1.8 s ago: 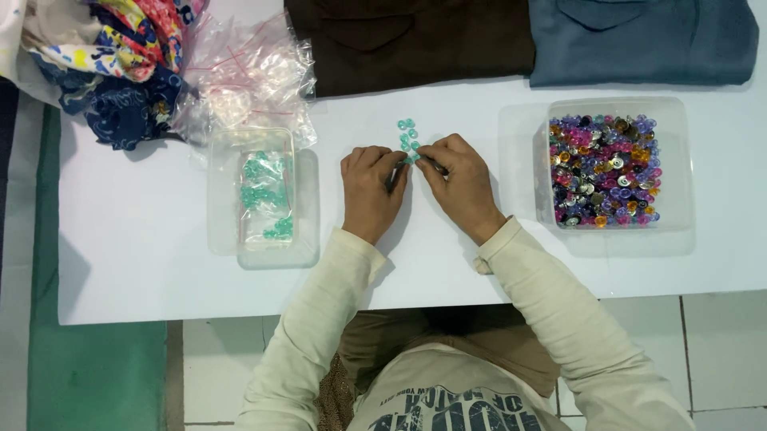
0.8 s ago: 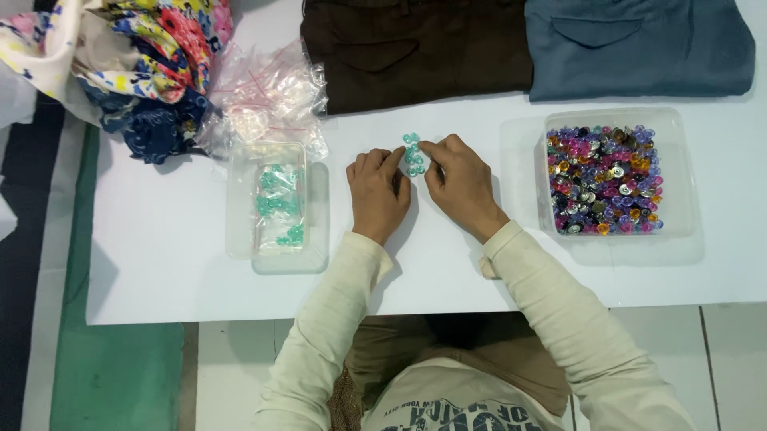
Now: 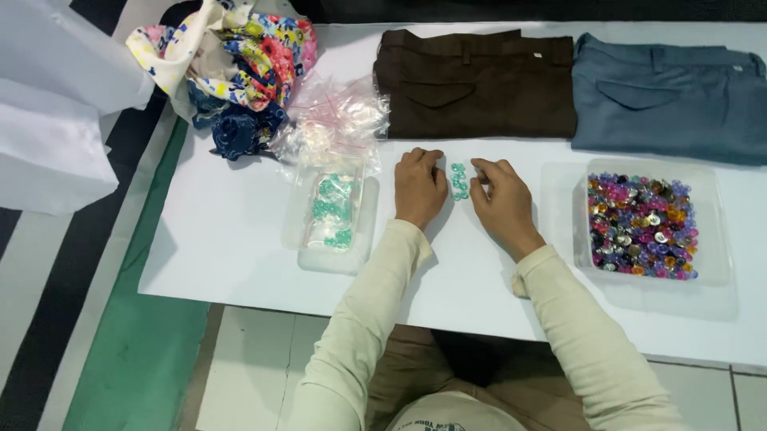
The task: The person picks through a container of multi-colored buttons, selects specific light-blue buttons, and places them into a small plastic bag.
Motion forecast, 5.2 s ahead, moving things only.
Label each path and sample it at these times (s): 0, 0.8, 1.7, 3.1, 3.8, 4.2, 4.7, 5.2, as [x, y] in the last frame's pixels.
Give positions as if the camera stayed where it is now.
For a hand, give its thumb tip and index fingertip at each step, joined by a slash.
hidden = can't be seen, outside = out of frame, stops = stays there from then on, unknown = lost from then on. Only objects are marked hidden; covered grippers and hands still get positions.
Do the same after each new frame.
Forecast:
small clear zip bag with red seal: hidden hidden [373, 79] [439, 138] [446, 174] [441, 190] [444, 187] [439, 192]
left hand: [437, 171]/[441, 156] [437, 160]/[437, 156] [447, 157]/[441, 145] [455, 143]/[449, 146] [448, 188]/[439, 197] [432, 194]/[436, 183] [453, 207]/[449, 167] [452, 201]/[445, 176]
right hand: [477, 183]/[472, 166] [354, 109]/[335, 91] [392, 86]/[379, 81] [446, 158]/[447, 142] [461, 183]/[453, 188] [448, 191]/[444, 189] [450, 186]/[457, 179] [473, 194]/[446, 189]

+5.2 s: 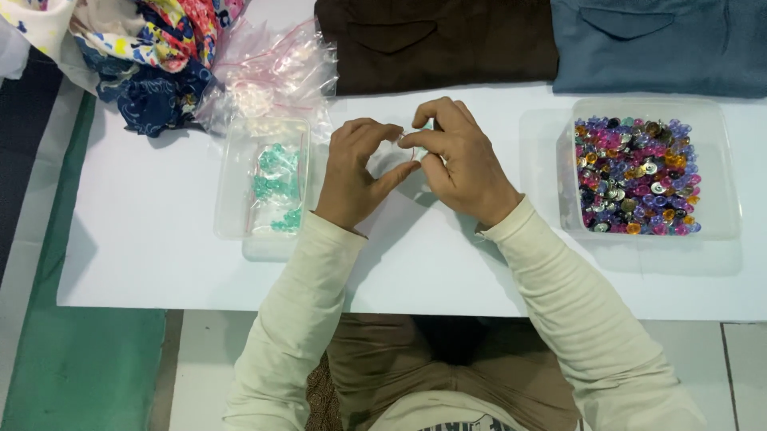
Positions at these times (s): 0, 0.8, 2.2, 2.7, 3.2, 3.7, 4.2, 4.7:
small clear zip bag with red seal: [395, 153] [390, 150] [393, 146] [394, 146] [388, 134] [383, 135] [393, 143] [381, 131]
bunch of light-blue buttons: [430, 132] [430, 132] [430, 132] [430, 132] [430, 132] [429, 151] stops
left hand: [414, 164]/[403, 132] [410, 158]/[403, 128] [410, 158]/[404, 122] [416, 157]/[405, 119] [413, 139]/[390, 102] [404, 137]/[384, 106] [421, 151]/[402, 115] [403, 134]/[378, 105]
right hand: [437, 151]/[402, 148] [435, 153]/[404, 134] [437, 123]/[427, 115] [415, 135]/[402, 121] [442, 125]/[422, 114] [436, 139]/[416, 137] [416, 132]/[398, 111] [435, 104]/[428, 93]

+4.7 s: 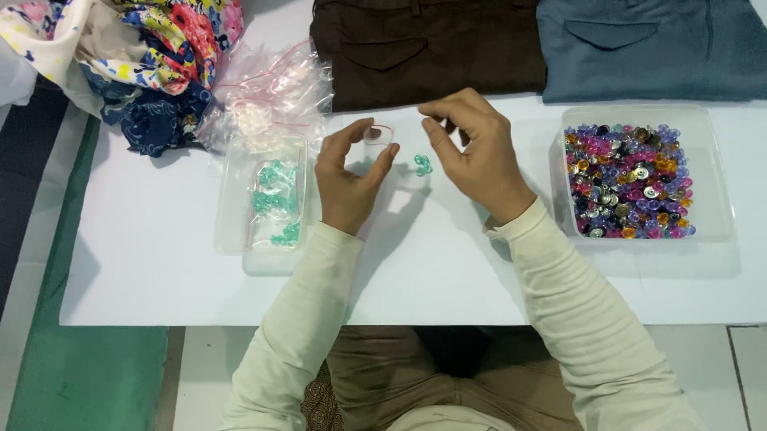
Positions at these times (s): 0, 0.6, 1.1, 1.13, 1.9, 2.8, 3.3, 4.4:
small clear zip bag with red seal: [374, 146] [376, 152] [386, 156] [388, 156] [383, 142] [397, 158] [418, 173] [413, 172]
bunch of light-blue buttons: [422, 165] [418, 168] [416, 130] [408, 135] [415, 163] [392, 172] [429, 194] [429, 175]
left hand: [395, 148]/[370, 121] [401, 153]/[378, 124] [410, 162]/[390, 131] [411, 162]/[392, 131] [403, 148]/[379, 118] [413, 168]/[395, 135] [425, 171]/[415, 145] [397, 168]/[387, 178]
right hand: [425, 118]/[417, 108] [430, 165]/[413, 160] [417, 135]/[409, 123] [414, 138]/[405, 125] [419, 178]/[408, 154] [411, 140]/[400, 121] [422, 157]/[421, 157] [416, 179]/[405, 163]

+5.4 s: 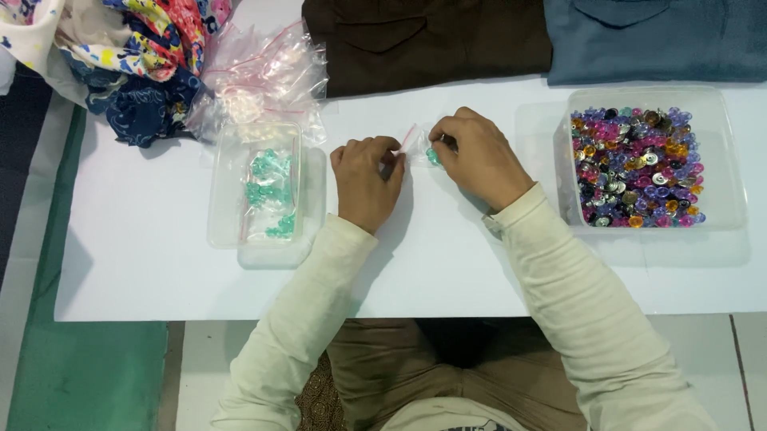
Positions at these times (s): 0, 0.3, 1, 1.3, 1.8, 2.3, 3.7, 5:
small clear zip bag with red seal: [421, 146] [419, 143] [430, 170] [430, 184] [424, 158] [421, 146] [439, 126] [425, 149]
bunch of light-blue buttons: [433, 156] [430, 147] [437, 184] [433, 195] [435, 172] [437, 149] hidden [410, 158]
left hand: [401, 160]/[397, 151] [395, 159]/[390, 147] [400, 156]/[400, 149] [414, 164]/[412, 158] [405, 161]/[409, 160] [409, 151]/[408, 159] [431, 144]/[438, 103] [411, 182]/[406, 147]
right hand: [440, 146]/[434, 139] [437, 139]/[430, 132] [428, 152]/[415, 139] [420, 156]/[414, 139] [422, 144]/[410, 132] [409, 146]/[406, 143] [447, 132]/[446, 128] [450, 146]/[448, 145]

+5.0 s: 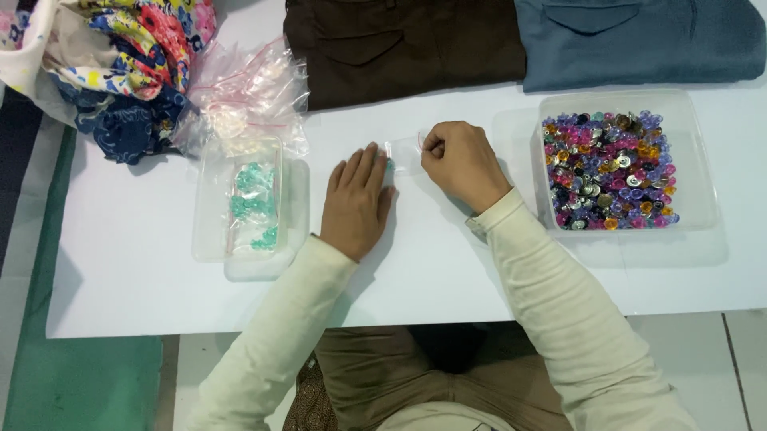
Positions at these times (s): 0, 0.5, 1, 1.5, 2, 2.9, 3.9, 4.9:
small clear zip bag with red seal: [404, 156] [399, 159] [396, 173] [416, 190] [416, 193] [373, 167] [245, 200] [257, 199]
bunch of light-blue buttons: [389, 165] [383, 166] [388, 191] [416, 206] [420, 211] [358, 189] [236, 206] [255, 201]
left hand: [392, 189]/[385, 154] [393, 196]/[379, 156] [403, 151]/[416, 135] [405, 160]/[407, 157] [397, 166]/[394, 173] [367, 198]/[362, 162] [230, 232]/[227, 212] [263, 255]/[259, 231]
right hand: [429, 152]/[427, 151] [428, 151]/[424, 154] [419, 152]/[416, 151] [421, 151]/[422, 159] [414, 158]/[415, 166] [390, 142]/[394, 144] [255, 243]/[255, 230] [318, 205]/[318, 199]

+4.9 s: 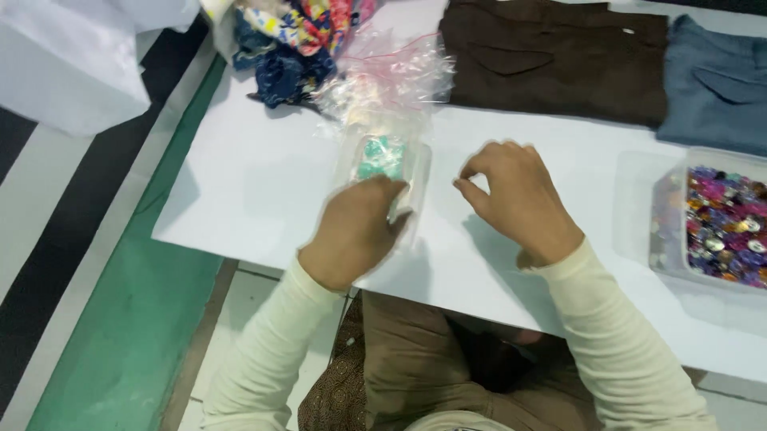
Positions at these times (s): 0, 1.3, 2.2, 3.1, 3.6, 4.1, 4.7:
left hand: [401, 217]/[401, 196] outside [714, 191]/[727, 140] [715, 188]/[731, 141] [733, 187]/[732, 139] [714, 179]/[728, 133] [744, 232]/[760, 224]
right hand: [463, 187]/[462, 182] [590, 308]/[598, 322] [703, 242]/[696, 208] [681, 226]/[691, 201] outside outside outside

